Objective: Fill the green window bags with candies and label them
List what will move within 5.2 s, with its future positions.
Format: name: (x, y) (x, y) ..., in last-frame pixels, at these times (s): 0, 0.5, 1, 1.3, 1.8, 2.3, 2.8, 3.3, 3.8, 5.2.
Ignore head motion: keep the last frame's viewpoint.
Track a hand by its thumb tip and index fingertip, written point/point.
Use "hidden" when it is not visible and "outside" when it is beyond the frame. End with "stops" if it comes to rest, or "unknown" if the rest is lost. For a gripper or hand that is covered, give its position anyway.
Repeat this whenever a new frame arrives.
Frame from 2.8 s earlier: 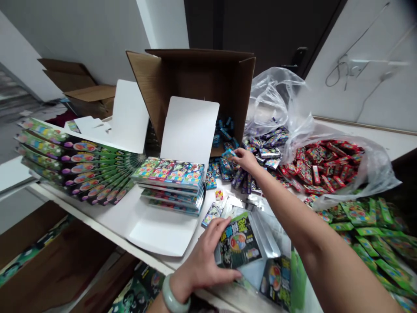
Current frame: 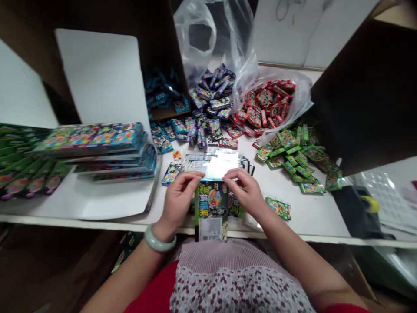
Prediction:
green window bag with candies: (212, 210) (214, 210) (208, 214) (207, 214) (212, 206) (214, 204) (212, 209) (211, 208) (189, 200) (87, 207)
stack of filled candy bags: (98, 151) (98, 151) (98, 151) (98, 151) (98, 151) (98, 151) (98, 151) (98, 151) (98, 151) (92, 185)
left hand: (197, 180)/(198, 179) (205, 179)/(201, 179) (199, 194)/(200, 187) (200, 193)/(199, 182) (200, 183)/(200, 180) (204, 182)/(203, 178) (207, 183)/(207, 182) (213, 183)/(206, 181) (165, 211)/(172, 196) (35, 222)/(30, 203)
right hand: (225, 182)/(223, 182) (219, 181)/(223, 180) (221, 192)/(221, 191) (224, 191)/(220, 189) (270, 172)/(267, 170) (264, 179)/(266, 182) (214, 178)/(219, 179) (209, 179)/(216, 178) (209, 171)/(210, 177) (121, 209)/(124, 176)

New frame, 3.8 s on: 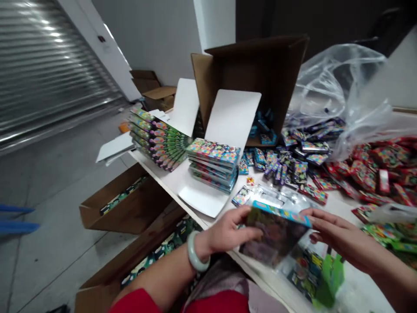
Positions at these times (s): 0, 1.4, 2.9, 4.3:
green window bag with candies: (274, 235) (195, 191) (194, 198) hidden
stack of filled candy bags: (214, 163) (201, 177) (203, 182) (200, 189)
left hand: (260, 234)/(261, 222) (174, 186)/(175, 173) (179, 179)/(180, 169) (201, 177)/(201, 178)
right hand: (303, 217)/(296, 222) (210, 204)/(221, 181) (215, 209)/(211, 203) unknown

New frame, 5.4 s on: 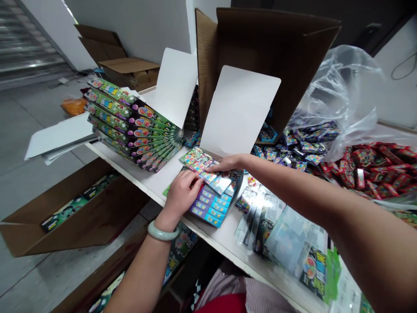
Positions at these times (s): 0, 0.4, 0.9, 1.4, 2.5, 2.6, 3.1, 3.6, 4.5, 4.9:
stack of filled candy bags: (205, 193) (207, 193) (206, 196) (207, 195) (203, 185) (205, 185) (214, 183) stops
empty green window bag: hidden hidden hidden hidden hidden hidden (320, 240) (306, 232) (334, 266) (345, 265)
left hand: (202, 178)/(201, 183) (203, 178)/(202, 182) (201, 179)/(199, 185) (205, 182)/(203, 185) (206, 186)/(207, 168) (207, 185)/(207, 169) (274, 221)/(272, 207) (288, 237)/(287, 216) (320, 234)/(310, 225) (324, 236)/(317, 227)
right hand: (204, 173)/(211, 175) (208, 169)/(209, 175) (208, 177)/(204, 169) (212, 178)/(206, 163) (214, 185)/(218, 165) (214, 186)/(218, 166) (339, 217)/(331, 208) (313, 235)/(313, 216) (340, 226)/(344, 210) (357, 244)/(351, 229)

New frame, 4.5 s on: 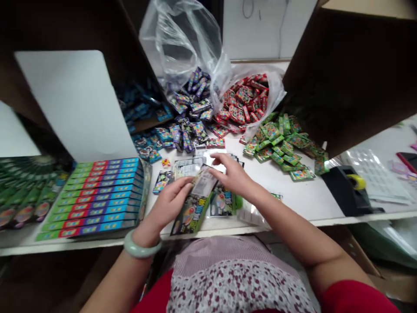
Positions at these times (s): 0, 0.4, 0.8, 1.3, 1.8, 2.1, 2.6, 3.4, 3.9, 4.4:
empty green window bag: (195, 203) (209, 195) (205, 189) (188, 184) (186, 188) (194, 183) (198, 204) (200, 216) (194, 214) (188, 218)
left hand: (191, 184)/(195, 179) (202, 181)/(205, 176) (202, 185)/(205, 174) (185, 173)/(189, 172) (177, 175)/(184, 174) (189, 199)/(193, 193) (191, 179)/(187, 166) (192, 184)/(193, 185) (191, 185)/(189, 184) (184, 185)/(184, 190)
right hand: (210, 167)/(209, 153) (222, 173)/(217, 165) (214, 176)/(216, 180) (211, 166)/(212, 148) (199, 197)/(209, 196) (201, 193)/(214, 193) (213, 195)/(218, 178) (216, 181)/(215, 185) (210, 185)/(210, 185) (203, 189)/(203, 190)

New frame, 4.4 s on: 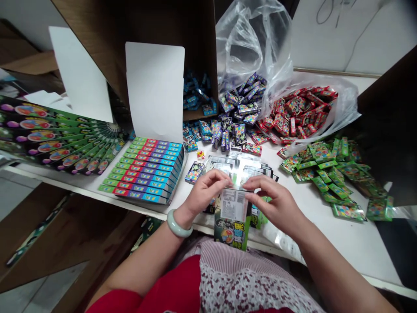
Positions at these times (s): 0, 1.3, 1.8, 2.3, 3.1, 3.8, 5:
empty green window bag: (232, 217) (242, 209) (240, 209) (240, 209) (240, 207) (240, 208) (235, 215)
right hand: (247, 192)/(246, 193) (281, 204)/(280, 196) (282, 200)/(282, 196) (283, 199)/(282, 189) (282, 199)/(282, 200) (289, 202)/(287, 204) (243, 182)/(247, 185)

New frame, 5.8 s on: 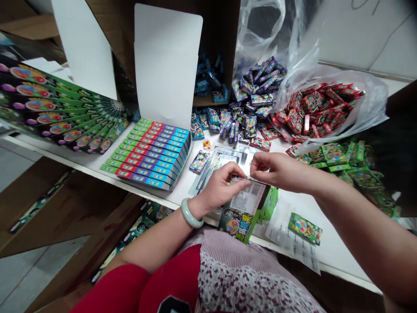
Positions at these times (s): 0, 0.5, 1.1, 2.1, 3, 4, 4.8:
empty green window bag: (243, 210) (244, 209) (254, 185) hidden hidden hidden hidden
sheet of clear stickers: (295, 237) (295, 237) (295, 237) (307, 206) (292, 203) (292, 211) (291, 205)
small green candy box: (305, 229) (305, 229) (305, 229) (338, 233) hidden hidden hidden
left hand: (251, 183)/(245, 180) (248, 184)/(253, 177) (250, 182)/(251, 172) (298, 185)/(293, 176) (286, 186)/(285, 180) (288, 194)/(283, 189) (284, 193)/(286, 191)
right hand: (253, 176)/(255, 177) (247, 176)/(252, 182) (325, 221)/(323, 215) (344, 225)/(341, 219) (324, 207)/(320, 199) (329, 211)/(329, 213) (315, 210)/(320, 213)

